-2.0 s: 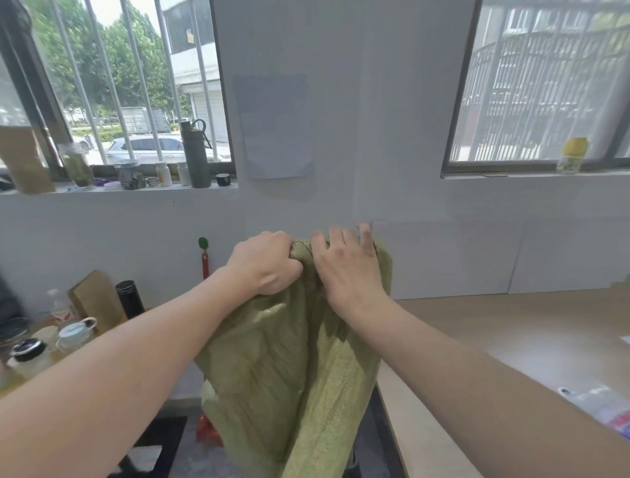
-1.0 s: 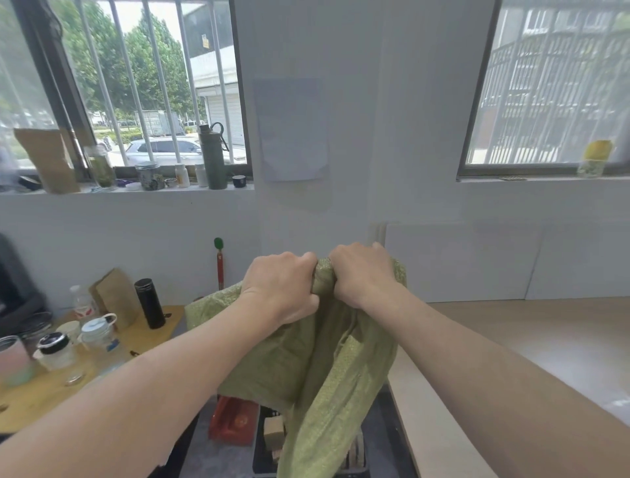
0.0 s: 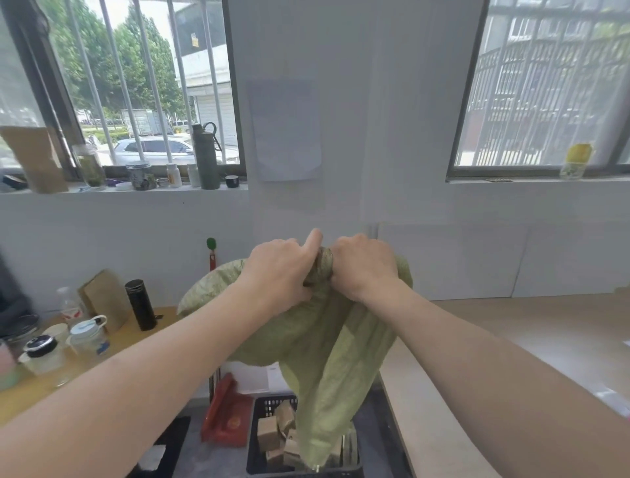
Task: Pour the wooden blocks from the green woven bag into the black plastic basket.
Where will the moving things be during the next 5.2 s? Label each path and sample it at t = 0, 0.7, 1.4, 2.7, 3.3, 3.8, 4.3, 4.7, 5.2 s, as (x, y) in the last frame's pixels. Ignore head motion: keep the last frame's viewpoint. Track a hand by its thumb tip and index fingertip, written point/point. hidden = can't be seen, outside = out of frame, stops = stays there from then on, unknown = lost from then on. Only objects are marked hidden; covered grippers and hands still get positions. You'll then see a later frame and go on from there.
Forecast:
green woven bag: (317, 330) (319, 338) (316, 333) (319, 329) (324, 324) (325, 314) (317, 323) (317, 310) (325, 308)
left hand: (311, 286)/(314, 234) (301, 269)/(300, 264) (306, 289)/(308, 251) (286, 298)/(301, 263) (303, 282)/(299, 280) (320, 293)/(325, 224) (307, 276)/(296, 267) (311, 275)/(298, 276) (290, 272)/(308, 249)
right hand: (341, 264)/(340, 263) (335, 291)/(334, 246) (329, 276)/(332, 269) (347, 280)/(343, 275) (344, 289)/(339, 239) (352, 270)/(345, 265) (330, 301)/(331, 252) (367, 267)/(348, 255) (349, 278)/(343, 267)

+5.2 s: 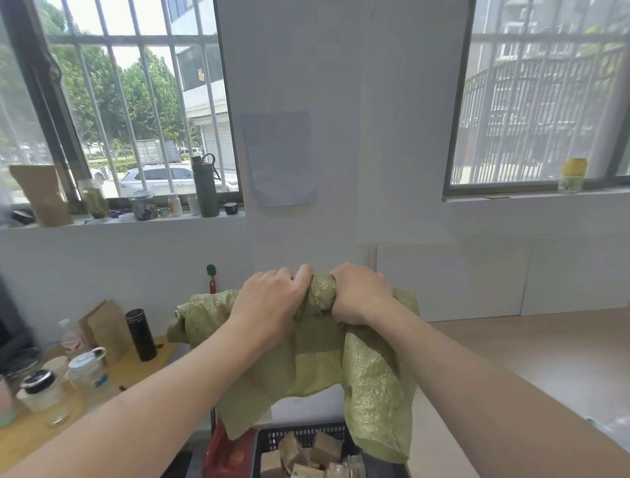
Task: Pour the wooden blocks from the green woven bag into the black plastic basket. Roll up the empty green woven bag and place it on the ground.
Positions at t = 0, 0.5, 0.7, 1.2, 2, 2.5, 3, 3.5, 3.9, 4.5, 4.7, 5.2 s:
green woven bag: (315, 340) (307, 336) (307, 333) (310, 328) (315, 309) (317, 305) (318, 289) (324, 304) (313, 305) (295, 337) (276, 364) outside
left hand: (278, 303)/(296, 279) (296, 299)/(292, 288) (304, 307)/(299, 302) (295, 309)/(299, 273) (310, 314)/(307, 292) (271, 311)/(293, 271) (302, 297)/(307, 287) (334, 341)/(318, 259) (286, 311)/(297, 287) (280, 351)/(272, 320) (261, 375)/(251, 345) outside/(244, 457)
right hand: (339, 307)/(332, 297) (337, 309)/(321, 259) (354, 291)/(335, 272) (336, 302)/(333, 292) (354, 289)/(340, 277) (340, 302)/(338, 297) (354, 295)/(335, 255) (343, 280)/(338, 285) (325, 326)/(320, 293) (323, 332)/(320, 324) (304, 365)/(301, 354) outside

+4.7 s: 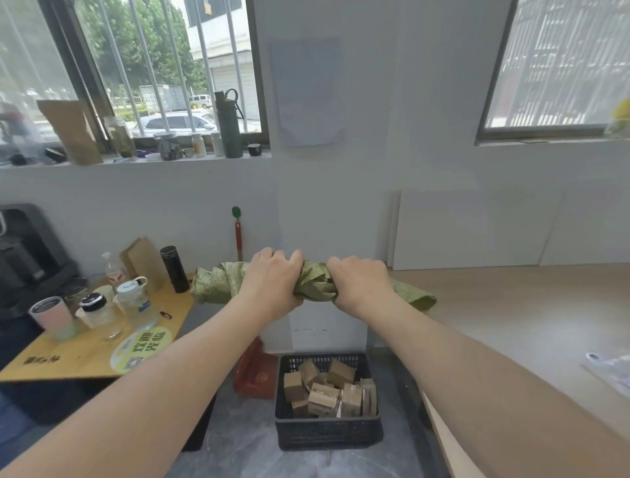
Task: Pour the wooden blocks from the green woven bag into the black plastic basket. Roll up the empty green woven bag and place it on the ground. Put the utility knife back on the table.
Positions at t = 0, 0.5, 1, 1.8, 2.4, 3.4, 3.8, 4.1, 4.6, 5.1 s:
green woven bag: (315, 282) (304, 380) (335, 445) outside outside outside stops
black and green utility knife: hidden outside outside outside outside outside outside outside outside (360, 435)
left hand: (301, 292)/(292, 266) (279, 388)/(285, 358) (318, 438)/(347, 392) outside/(320, 476) outside outside outside outside outside/(323, 459) (331, 425)/(321, 402)
right hand: (340, 284)/(338, 274) (317, 402)/(321, 384) (335, 469)/(348, 426) outside outside outside outside outside outside (350, 449)/(358, 441)

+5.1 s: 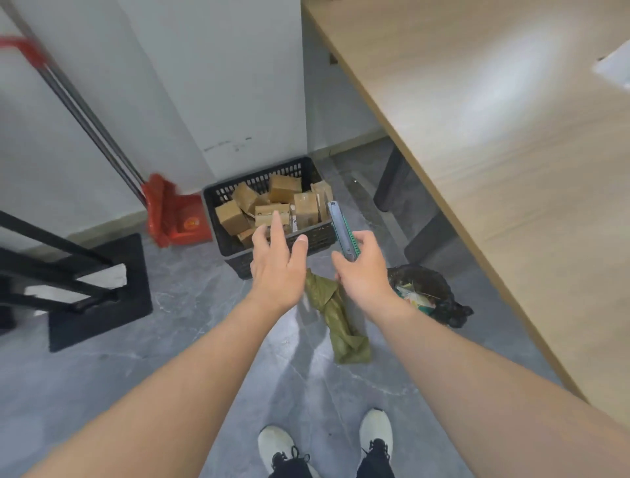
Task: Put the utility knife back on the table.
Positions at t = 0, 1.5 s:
black and green utility knife: (344, 233) (480, 122)
left hand: (301, 234)/(274, 210) (441, 131)/(405, 120)
right hand: (336, 254)/(344, 240) (483, 133)/(481, 132)

